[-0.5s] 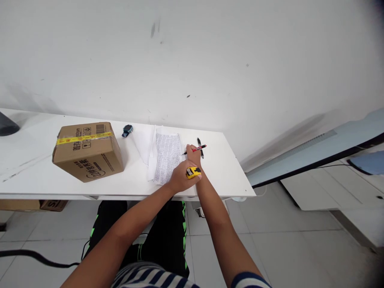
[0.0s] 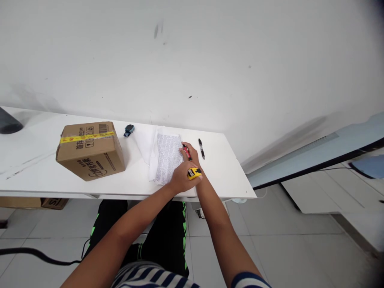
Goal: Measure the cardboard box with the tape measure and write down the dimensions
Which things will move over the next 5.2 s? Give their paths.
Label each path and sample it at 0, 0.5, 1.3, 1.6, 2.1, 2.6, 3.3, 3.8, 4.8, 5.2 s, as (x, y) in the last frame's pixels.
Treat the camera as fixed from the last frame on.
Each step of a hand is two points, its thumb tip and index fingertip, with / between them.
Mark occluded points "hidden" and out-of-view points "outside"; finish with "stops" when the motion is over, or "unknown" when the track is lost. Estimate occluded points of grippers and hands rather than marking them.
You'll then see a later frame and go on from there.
small cardboard box with yellow tape: (91, 150) (91, 150) (91, 150) (86, 164) (61, 176) (62, 172) (64, 168) (48, 188) (53, 180) (63, 186)
yellow tape measure: (194, 173) (169, 180) (114, 127) (125, 135) (120, 163) (92, 161) (129, 166) (28, 149) (98, 143) (35, 157)
red pen: (182, 151) (167, 151) stops
left hand: (201, 177)/(197, 170) (181, 197)/(169, 171) (15, 146)/(15, 167) (68, 151)/(67, 161) (60, 111)/(66, 121) unknown

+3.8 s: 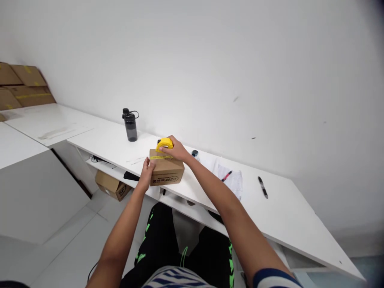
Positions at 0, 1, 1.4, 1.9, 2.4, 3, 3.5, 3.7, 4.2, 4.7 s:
small cardboard box with yellow tape: (166, 167) (168, 164) (170, 170) (170, 163) (174, 158) stops
yellow tape measure: (165, 145) (190, 150) (163, 150) (171, 153) (176, 146) stops
red pen: (226, 176) (226, 176) (226, 176) (226, 176) (226, 176) (251, 174) (260, 189) (258, 188) (261, 187) (262, 186)
left hand: (152, 159)/(150, 156) (155, 160)/(152, 152) (158, 159)/(153, 150) (161, 155)/(158, 147) (169, 157)/(159, 146) (245, 196)/(244, 197) (252, 204)/(250, 201) (253, 205)/(251, 201) stops
right hand: (161, 148)/(165, 143) (188, 156)/(189, 149) (160, 155)/(162, 146) (176, 156)/(175, 145) (219, 154)/(214, 146) (253, 173)/(251, 173) (257, 176)/(251, 182) (257, 177)/(251, 176) (252, 178)/(249, 185) (252, 178)/(249, 185)

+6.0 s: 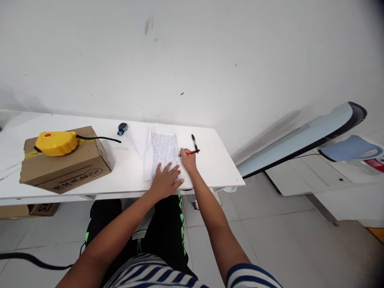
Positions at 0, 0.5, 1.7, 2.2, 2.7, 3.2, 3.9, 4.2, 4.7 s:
small cardboard box with yellow tape: (67, 162) (67, 162) (72, 180) (71, 170) (76, 176) (75, 183) (77, 186) (76, 185) (79, 187)
yellow tape measure: (56, 143) (56, 143) (25, 164) (104, 142) (29, 160) (51, 148) (56, 162) (50, 157) (49, 156)
red pen: (190, 153) (191, 155) (145, 157) stops
left hand: (183, 180)/(183, 173) (184, 182)/(182, 173) (27, 182)/(12, 167) (29, 178)/(19, 164) (31, 179)/(15, 165) (30, 178)/outside (33, 168)/(43, 159) (34, 168)/(43, 159) (37, 167)/(44, 159)
right hand: (182, 149)/(181, 157) (181, 150)/(179, 156) outside (90, 143)/(93, 144) outside/(12, 161) (21, 138)/(44, 138) (45, 172)/(33, 150) (37, 170)/(28, 151) (34, 171)/(25, 152)

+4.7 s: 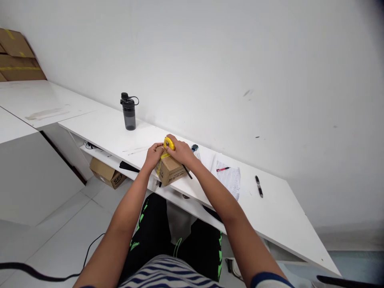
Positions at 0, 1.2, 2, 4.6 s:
small cardboard box with yellow tape: (170, 169) (161, 164) (170, 168) (177, 146)
yellow tape measure: (170, 144) (172, 138) (162, 148) (247, 204)
red pen: (223, 169) (223, 169) (223, 169) (260, 191)
left hand: (164, 147)/(164, 145) (142, 160)/(143, 154) (162, 160)/(152, 147) (255, 206)/(248, 196)
right hand: (169, 149)/(167, 138) (172, 139)/(174, 125) (165, 153)/(159, 139) (263, 176)/(255, 173)

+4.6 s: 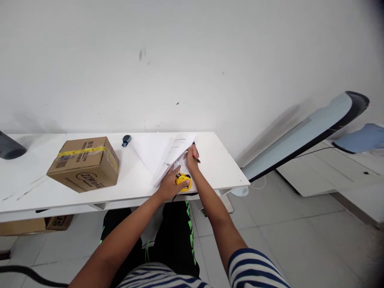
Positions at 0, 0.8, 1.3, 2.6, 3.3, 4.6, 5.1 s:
small cardboard box with yellow tape: (84, 164) (84, 164) (84, 164) (84, 164) (84, 164) (84, 164) (104, 173)
yellow tape measure: (184, 182) (186, 182) (185, 182) (185, 182) (186, 182) (62, 176) (52, 157)
red pen: (196, 158) (189, 154) (189, 155) (190, 154) (191, 155) (156, 167) (156, 167)
left hand: (188, 181)/(184, 172) (189, 180)/(185, 175) (189, 180)/(185, 175) (189, 180)/(185, 175) (189, 180)/(186, 175) (47, 197)/(62, 167) (56, 175)/(57, 164)
right hand: (189, 148)/(185, 147) (180, 153)/(182, 160) (181, 153)/(183, 160) (182, 154)/(184, 161) (184, 149)/(184, 158) (57, 191)/(70, 164) (46, 166)/(55, 151)

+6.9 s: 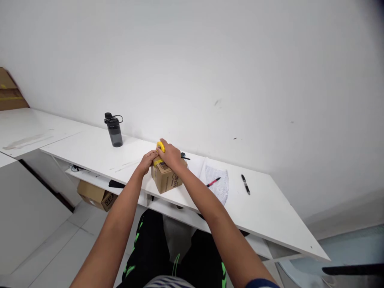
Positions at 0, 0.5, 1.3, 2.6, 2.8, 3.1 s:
small cardboard box with yellow tape: (167, 175) (165, 172) (155, 170) (163, 177) (163, 178) (160, 176)
yellow tape measure: (160, 149) (177, 170) (162, 143) (187, 166) (170, 162) (146, 155)
left hand: (159, 153)/(160, 151) (158, 153)/(160, 152) (138, 165)/(136, 163) (146, 170)/(147, 161) (147, 170)/(147, 161) (147, 167)/(141, 158)
right hand: (159, 149)/(161, 141) (174, 171)/(178, 160) (159, 145)/(163, 135) (188, 171)/(183, 158) (169, 168)/(165, 153) (148, 161)/(145, 147)

